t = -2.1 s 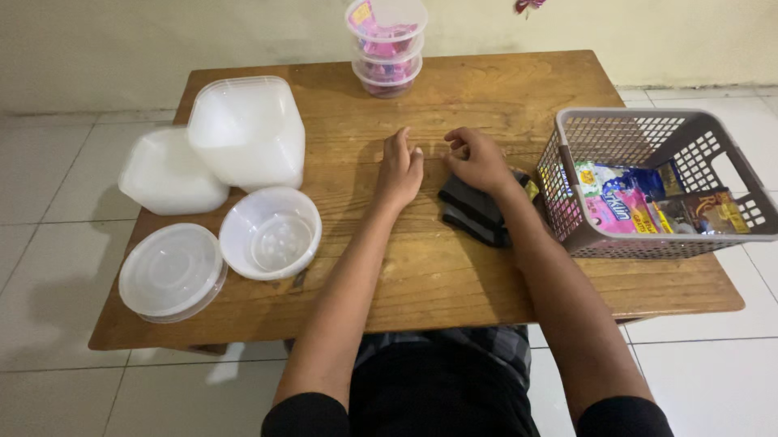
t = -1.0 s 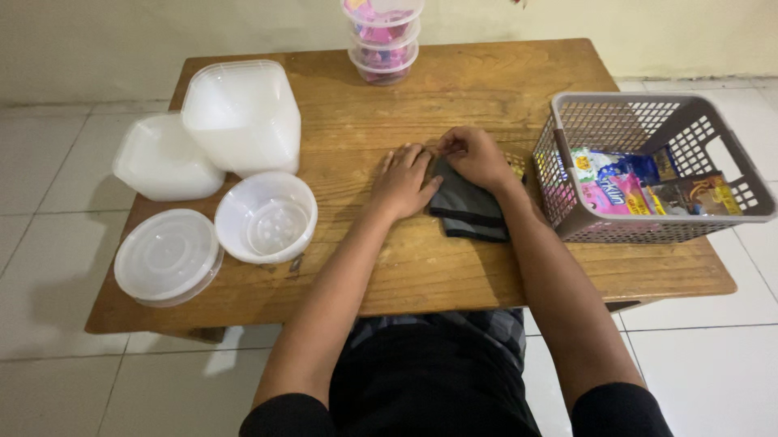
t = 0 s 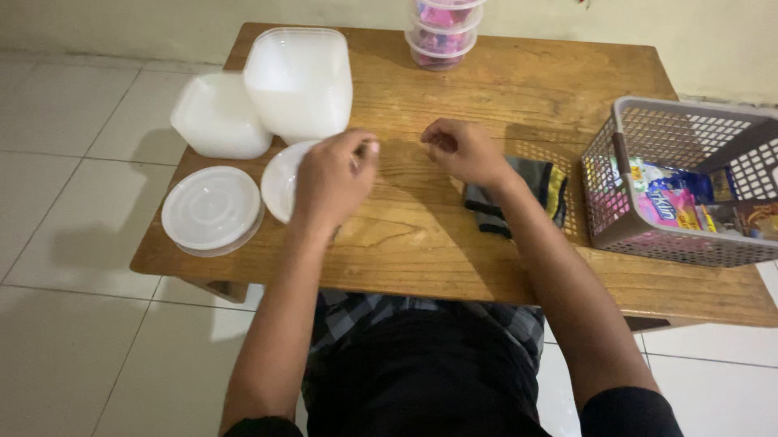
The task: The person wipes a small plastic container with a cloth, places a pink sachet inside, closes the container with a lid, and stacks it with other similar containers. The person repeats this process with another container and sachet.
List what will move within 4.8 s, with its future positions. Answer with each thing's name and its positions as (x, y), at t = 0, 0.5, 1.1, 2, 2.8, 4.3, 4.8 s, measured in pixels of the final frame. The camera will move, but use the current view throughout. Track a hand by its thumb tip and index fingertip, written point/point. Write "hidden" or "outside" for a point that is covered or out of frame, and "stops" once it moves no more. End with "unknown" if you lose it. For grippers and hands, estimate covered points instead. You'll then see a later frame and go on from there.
clear round plastic container: (284, 182) (310, 184) (308, 184) (381, 134) (445, 140) (449, 145) (449, 145)
left hand: (372, 150)/(370, 141) (276, 164)/(265, 153) (265, 170)/(261, 162) (334, 144)/(323, 109) (440, 146)/(416, 114) (495, 145)/(493, 104) (620, 170)/(634, 133)
right hand: (431, 151)/(428, 139) (348, 161)/(357, 149) (347, 164)/(353, 151) (429, 115)/(429, 98) (481, 140)/(478, 133) (535, 133)/(529, 116) (705, 127)/(706, 121)

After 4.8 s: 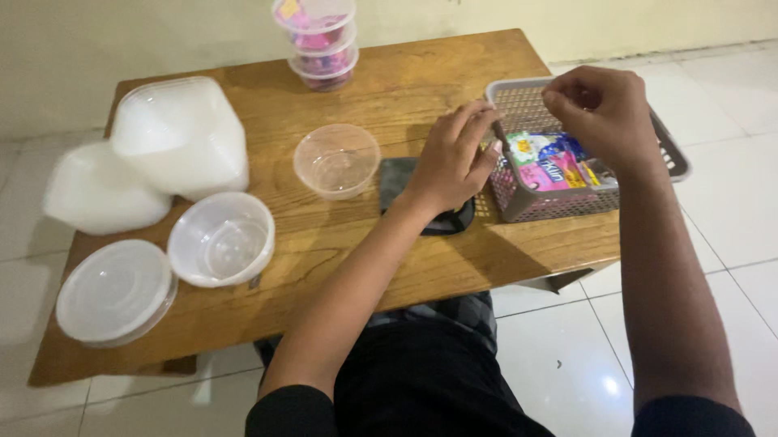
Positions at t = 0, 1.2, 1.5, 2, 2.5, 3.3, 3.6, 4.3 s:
pink detergent sachet: (557, 172) (559, 162) (552, 127) (466, 115) (350, 114) (313, 116) (327, 113) (325, 109)
grey and yellow cloth: (416, 194) (416, 194) (416, 194) (416, 194) (416, 194) (405, 170) (357, 167) (358, 154)
left hand: (496, 150)/(498, 115) (519, 149)/(518, 131) (507, 141)/(506, 110) (451, 123)/(452, 100) (327, 116)/(346, 109) (285, 125)/(302, 108) (304, 127)/(324, 109) (316, 124)/(327, 111)
right hand: (552, 99)/(553, 93) (562, 133)/(565, 131) (570, 79)/(567, 76) (462, 60)/(465, 56) (393, 97)/(406, 81) (405, 126)/(401, 117) (367, 128)/(375, 109) (356, 149)/(348, 110)

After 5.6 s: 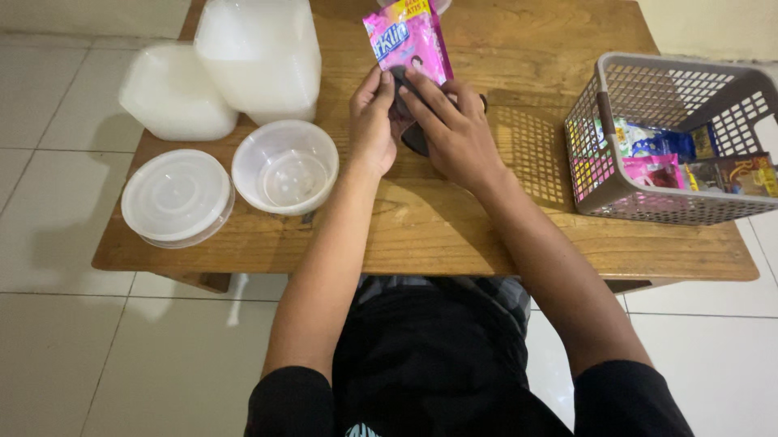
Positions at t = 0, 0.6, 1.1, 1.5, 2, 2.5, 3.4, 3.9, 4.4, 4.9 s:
pink detergent sachet: (410, 51) (412, 49) (415, 48) (406, 48) (400, 49) (400, 45) (397, 49) (420, 49) (427, 52) (427, 56)
right hand: (427, 120)/(402, 88) (432, 119)/(409, 85) (429, 114)/(412, 81) (435, 114)/(414, 81) (424, 125)/(405, 94) (430, 125)/(410, 91) (439, 116)/(426, 82) (433, 106)/(420, 74) (427, 111)/(415, 81) (440, 103)/(434, 68)

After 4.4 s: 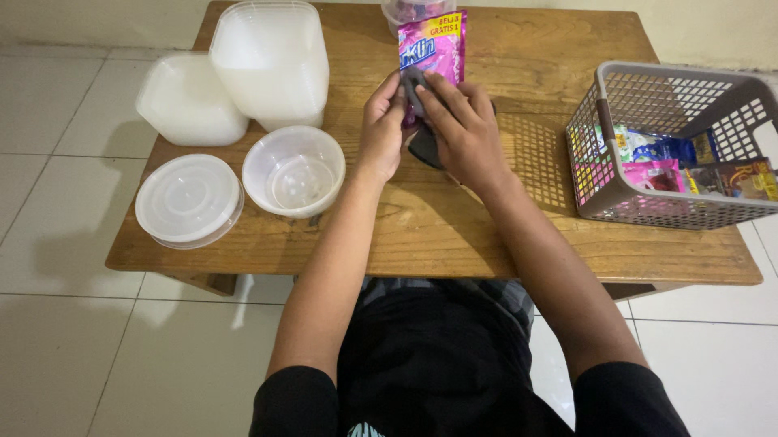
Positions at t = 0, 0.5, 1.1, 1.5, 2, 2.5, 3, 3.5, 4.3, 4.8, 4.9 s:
pink detergent sachet: (432, 61) (432, 65) (428, 70) (426, 70) (428, 72) (426, 73) (420, 78) (441, 70) (450, 72) (438, 79) (438, 76)
grey and yellow cloth: (428, 124) (440, 116) (446, 115) (445, 117) (444, 120) (448, 118) (458, 112) (432, 122) (443, 112) (454, 108) (447, 114)
left hand: (404, 87)/(416, 66) (406, 86)/(419, 68) (407, 83)/(421, 72) (404, 85)/(415, 70) (407, 86)/(419, 71) (404, 88)/(417, 73) (403, 83)/(416, 72) (410, 90)/(418, 69) (427, 96)/(422, 62) (422, 91)/(419, 60) (418, 89)/(418, 59)
right hand: (431, 118)/(419, 88) (445, 109)/(438, 76) (450, 104)/(445, 71) (447, 109)/(440, 78) (444, 114)/(435, 84) (449, 105)/(444, 75) (464, 98)/(460, 65) (437, 117)/(423, 86) (450, 104)/(443, 73) (463, 98)/(459, 63) (453, 106)/(446, 72)

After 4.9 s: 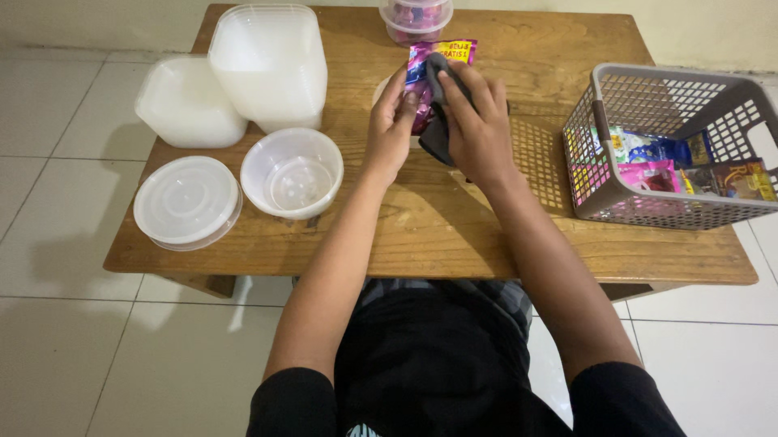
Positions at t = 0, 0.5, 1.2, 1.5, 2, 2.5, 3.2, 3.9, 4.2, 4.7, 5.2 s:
clear round plastic container: (385, 93) (385, 93) (385, 93) (385, 93) (385, 93) (419, 112) (420, 118) (425, 115) (431, 93) (442, 30) (430, 86)
pink detergent sachet: (434, 79) (431, 84) (424, 84) (437, 89) (431, 93) (429, 113) (433, 120) (434, 117) (439, 95) (452, 36) (435, 93)
grey and yellow cloth: (442, 115) (481, 106) (506, 162) stops
left hand: (415, 92)/(414, 62) (409, 89)/(406, 58) (400, 88)/(399, 68) (410, 94)/(409, 70) (405, 112)/(393, 83) (410, 123)/(412, 100) (410, 123)/(410, 131) (411, 123)/(391, 84) (413, 92)/(389, 57) (428, 36)/outside (415, 85)/(388, 58)
right hand: (449, 108)/(443, 75) (492, 83)/(494, 51) (474, 85)/(482, 55) (456, 90)/(465, 66) (449, 99)/(459, 80) (455, 111)/(457, 95) (459, 106)/(467, 94) (463, 101)/(466, 93) (477, 83)/(473, 69) (488, 41)/(488, 23) (465, 87)/(471, 65)

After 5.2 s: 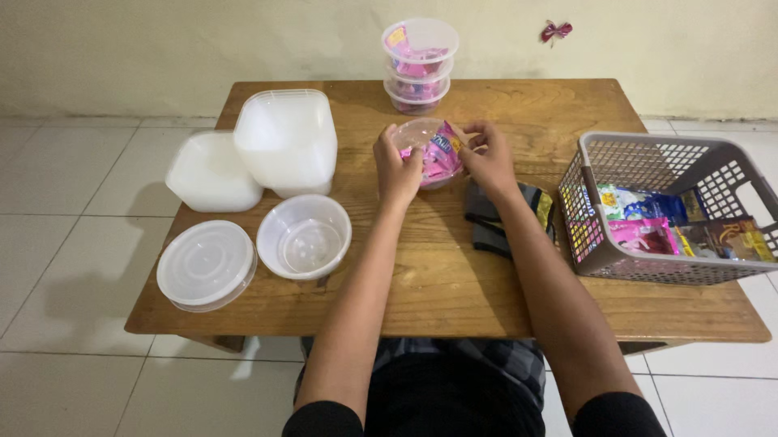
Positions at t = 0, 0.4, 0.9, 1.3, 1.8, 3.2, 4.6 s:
pink detergent sachet: (435, 155) (434, 163) (420, 166) stops
clear round plastic lid: (205, 262) (205, 262) (205, 262) (205, 262) (194, 248) (197, 243) (339, 147)
left hand: (416, 149)/(391, 125) (418, 155)/(393, 131) (399, 167)/(398, 138) (232, 200)/(236, 190) (166, 243)/(146, 229) (158, 256)/(136, 243) (306, 164)/(288, 137)
right hand: (463, 151)/(468, 131) (457, 160)/(463, 140) (471, 186)/(488, 175) (455, 178)/(465, 166) (332, 187)/(342, 180) (222, 241)/(242, 231) (408, 121)/(413, 111)

